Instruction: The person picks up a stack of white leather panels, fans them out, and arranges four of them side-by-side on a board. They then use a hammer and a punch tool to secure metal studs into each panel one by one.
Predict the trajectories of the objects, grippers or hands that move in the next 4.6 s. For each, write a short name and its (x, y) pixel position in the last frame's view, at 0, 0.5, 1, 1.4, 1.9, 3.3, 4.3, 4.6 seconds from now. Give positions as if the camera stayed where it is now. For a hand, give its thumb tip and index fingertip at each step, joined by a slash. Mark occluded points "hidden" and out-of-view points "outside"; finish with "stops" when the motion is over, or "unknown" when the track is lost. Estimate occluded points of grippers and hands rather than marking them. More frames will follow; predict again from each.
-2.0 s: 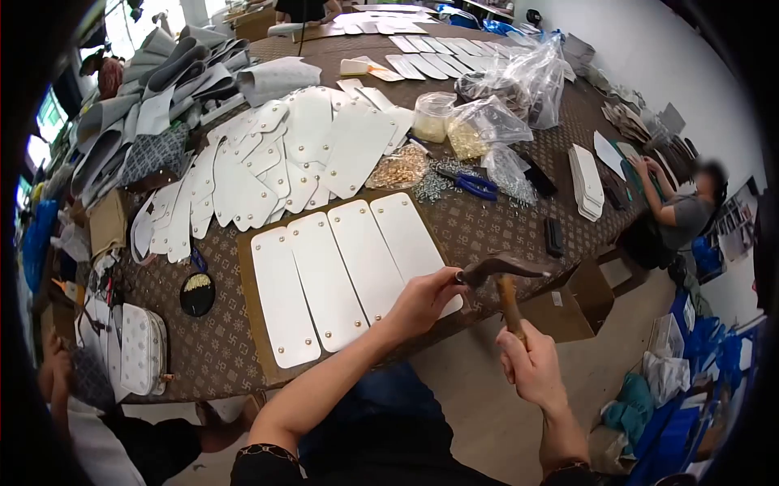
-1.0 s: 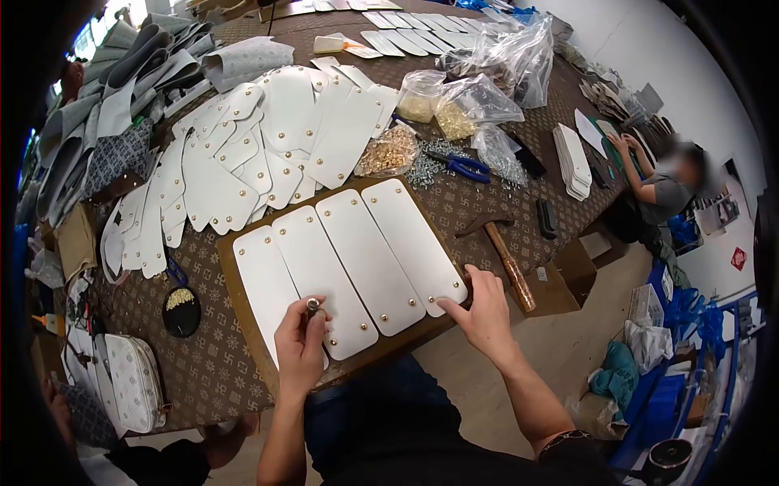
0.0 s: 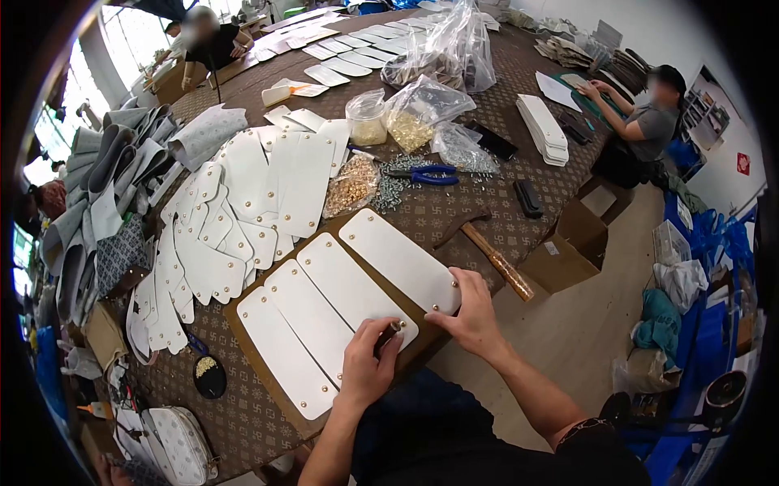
claw hammer with wooden handle: (489, 249) (489, 249) (489, 249) (489, 249) (489, 249) (482, 241) (489, 238) (471, 245)
metal punch tool: (389, 332) (403, 318) (359, 327) (355, 326) (405, 310) (429, 278) (425, 275) (298, 349)
white studded leather panel: (399, 260) (399, 262) (386, 264) (387, 265) (384, 265) stops
left hand: (398, 339)/(396, 323) (423, 323)/(416, 283) (380, 323)/(365, 294) (373, 328)/(365, 302) (415, 312)/(416, 289) (434, 289)/(437, 278) (433, 287)/(431, 276) (312, 351)/(299, 343)
right hand: (432, 316)/(454, 269) (440, 313)/(444, 281) (395, 327)/(389, 304) (384, 333)/(378, 311) (438, 304)/(443, 283) (490, 260)/(496, 242) (493, 255)/(502, 247) (458, 267)/(467, 240)

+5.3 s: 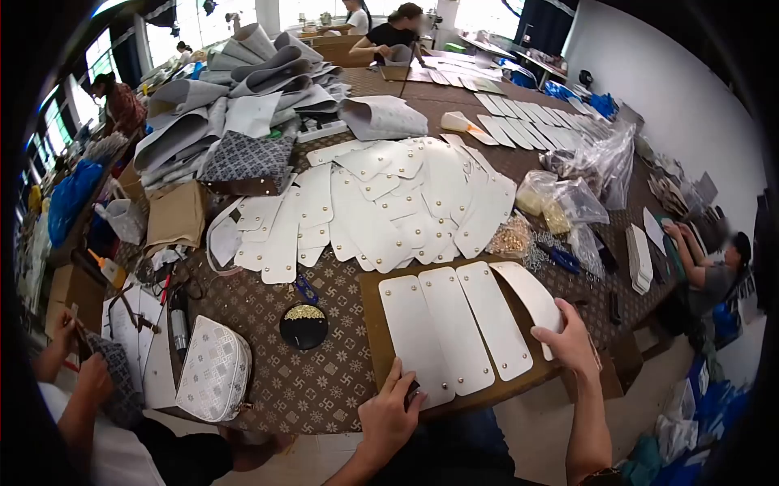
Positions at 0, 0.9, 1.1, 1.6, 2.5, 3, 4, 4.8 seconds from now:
metal punch tool: (411, 391) (412, 395) (413, 394) (411, 395) (390, 364) (369, 340) (382, 375) (439, 357)
white studded leather panel: (533, 299) (447, 327) (450, 328) (411, 331) (453, 323) (442, 346) (464, 357) (475, 360)
left hand: (425, 397)/(413, 378) (423, 396)/(414, 379) (422, 396)/(414, 379) (422, 400)/(416, 383) (409, 360)/(385, 334) (407, 355)/(362, 303) (411, 375)/(406, 360) (409, 374)/(398, 362)
right hand: (535, 330)/(555, 301) (463, 357)/(479, 341) (466, 353)/(482, 339) (434, 366)/(442, 343) (481, 365)/(478, 318) (502, 359)/(486, 343) (515, 355)/(522, 350) (518, 360)/(518, 351)

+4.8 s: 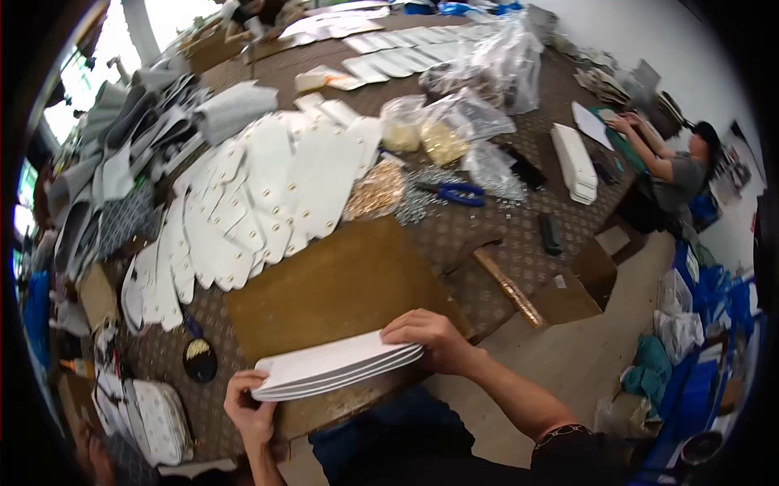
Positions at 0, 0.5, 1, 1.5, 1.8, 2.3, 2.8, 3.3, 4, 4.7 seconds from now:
metal punch tool: (287, 375) (315, 355) (317, 348) (313, 349) (310, 351) (315, 358) (318, 359) (287, 366) (251, 372) (263, 397)
white studded leather panel: (337, 366) (574, 114) (545, 146) (540, 144) stops
white studded leather panel: (329, 180) (329, 180) (329, 180) (329, 180) (329, 180) (323, 186) (298, 158) (288, 169) (312, 342) (336, 331)
left hand: (278, 392)/(260, 384) (340, 344)/(299, 314) (343, 324)/(309, 295) (329, 341)/(310, 320) (330, 343)/(313, 322) (333, 347)/(320, 327) (331, 349)/(320, 331) (326, 349)/(315, 329) (253, 361)/(244, 346) (271, 392)/(254, 374)
right hand: (399, 351)/(392, 342) (592, 186)/(591, 170) (550, 153)/(549, 157) (551, 149)/(548, 152) (412, 175)/(408, 142) (333, 179)/(305, 165) (278, 140)/(286, 139) (270, 154)/(275, 146) (297, 331)/(290, 319) (322, 314)/(317, 309)

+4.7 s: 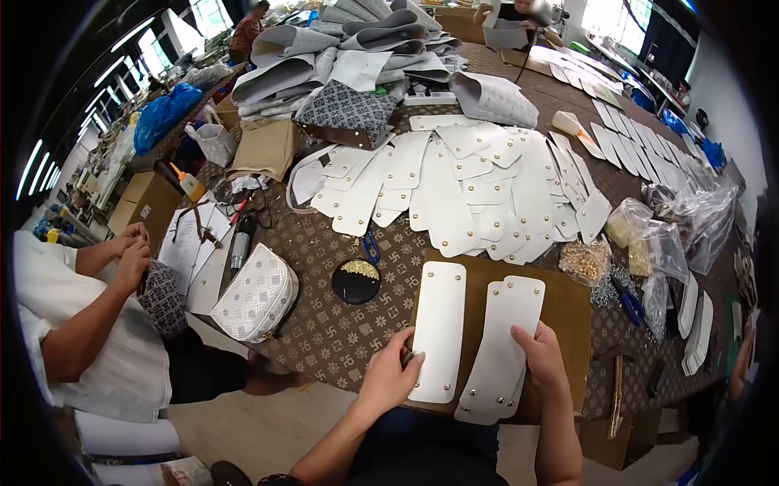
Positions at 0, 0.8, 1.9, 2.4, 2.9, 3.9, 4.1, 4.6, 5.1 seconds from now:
white studded leather panel: hidden hidden hidden hidden hidden (519, 322) (520, 319) (521, 320) (530, 340)
white studded leather panel: (505, 346) (512, 318) (502, 320) (496, 327) (494, 342) (539, 337) (539, 337) (540, 338) (577, 329)
left hand: (422, 358)/(413, 332) (467, 208)/(437, 199) (455, 350)/(441, 320) (461, 355)/(450, 323) (467, 357)/(471, 335) (478, 419)/(491, 386) (484, 418)/(490, 383) (490, 419)/(502, 384) (488, 414)/(496, 380)
right hand: (515, 328)/(508, 320) (495, 286)/(494, 268) (487, 297)/(497, 271) (486, 308)/(500, 279) (505, 336)/(525, 310) (550, 326)/(556, 311) (549, 326)/(556, 311) (549, 327)/(557, 313) (589, 321)/(578, 319)

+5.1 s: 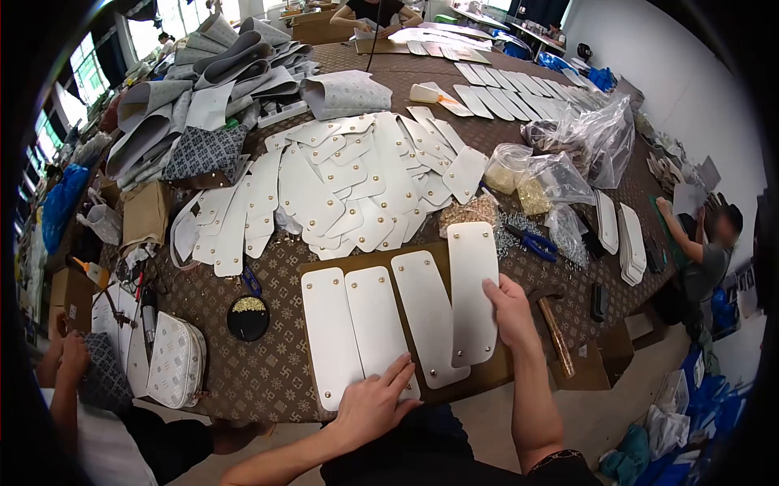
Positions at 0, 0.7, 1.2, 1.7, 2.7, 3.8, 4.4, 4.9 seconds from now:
claw hammer with wooden handle: (553, 328) (553, 328) (553, 328) (553, 328) (553, 328) (553, 328) (551, 316) (488, 340)
white studded leather panel: (427, 318) (427, 318) (427, 318) (427, 318) (417, 311) (395, 324) stops
white studded leather panel: (473, 293) (468, 306) (473, 310) (473, 310) (467, 297) (467, 307) stops
left hand: (416, 404)/(409, 368) (413, 402)/(408, 367) (415, 404)/(408, 370) (401, 393)/(396, 362) (372, 395)/(348, 352) (348, 413)/(325, 364) (354, 409)/(330, 364) (362, 406)/(345, 367)
right hand: (485, 279)/(474, 282) (477, 289)/(487, 271) (458, 220)/(456, 208) (466, 266)/(467, 238) (426, 363)/(425, 325) (485, 336)/(491, 303) (551, 325)/(559, 311) (469, 367)/(496, 343)

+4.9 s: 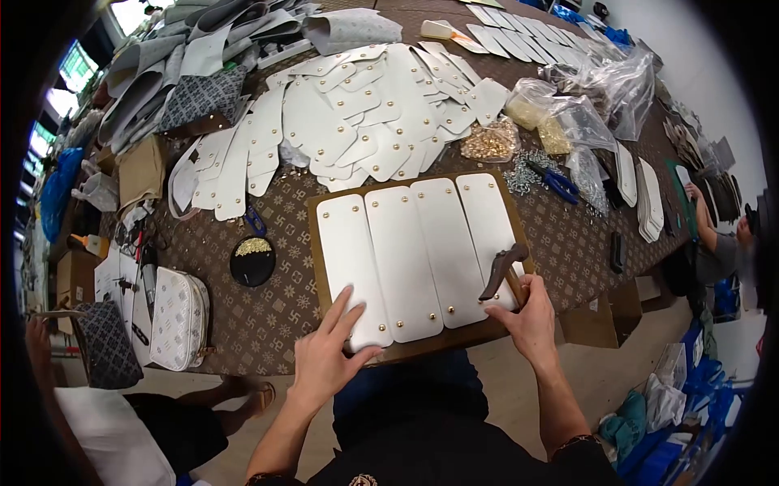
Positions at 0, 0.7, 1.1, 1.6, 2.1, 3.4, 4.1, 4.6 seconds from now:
claw hammer with wooden handle: (512, 279) (405, 302) (325, 302) (362, 284) (343, 286) (357, 243) (322, 201) (400, 181)
metal punch tool: hidden hidden (285, 255) (288, 221) (310, 196) (328, 191) (351, 193) (373, 184)
left hand: (379, 352)/(359, 308) (388, 347)/(381, 325) (299, 254)/(284, 218) (300, 228)/(292, 213) (319, 203)/(315, 191) (336, 200)/(336, 188) (351, 196)/(349, 189) (378, 197)/(378, 189)
right hand: (492, 309)/(521, 283) (432, 308)/(434, 299) (374, 303)/(374, 292) (380, 301)/(379, 292) (380, 296)/(378, 292) (404, 247)/(406, 253) (385, 209)/(391, 208) (450, 219)/(445, 220)

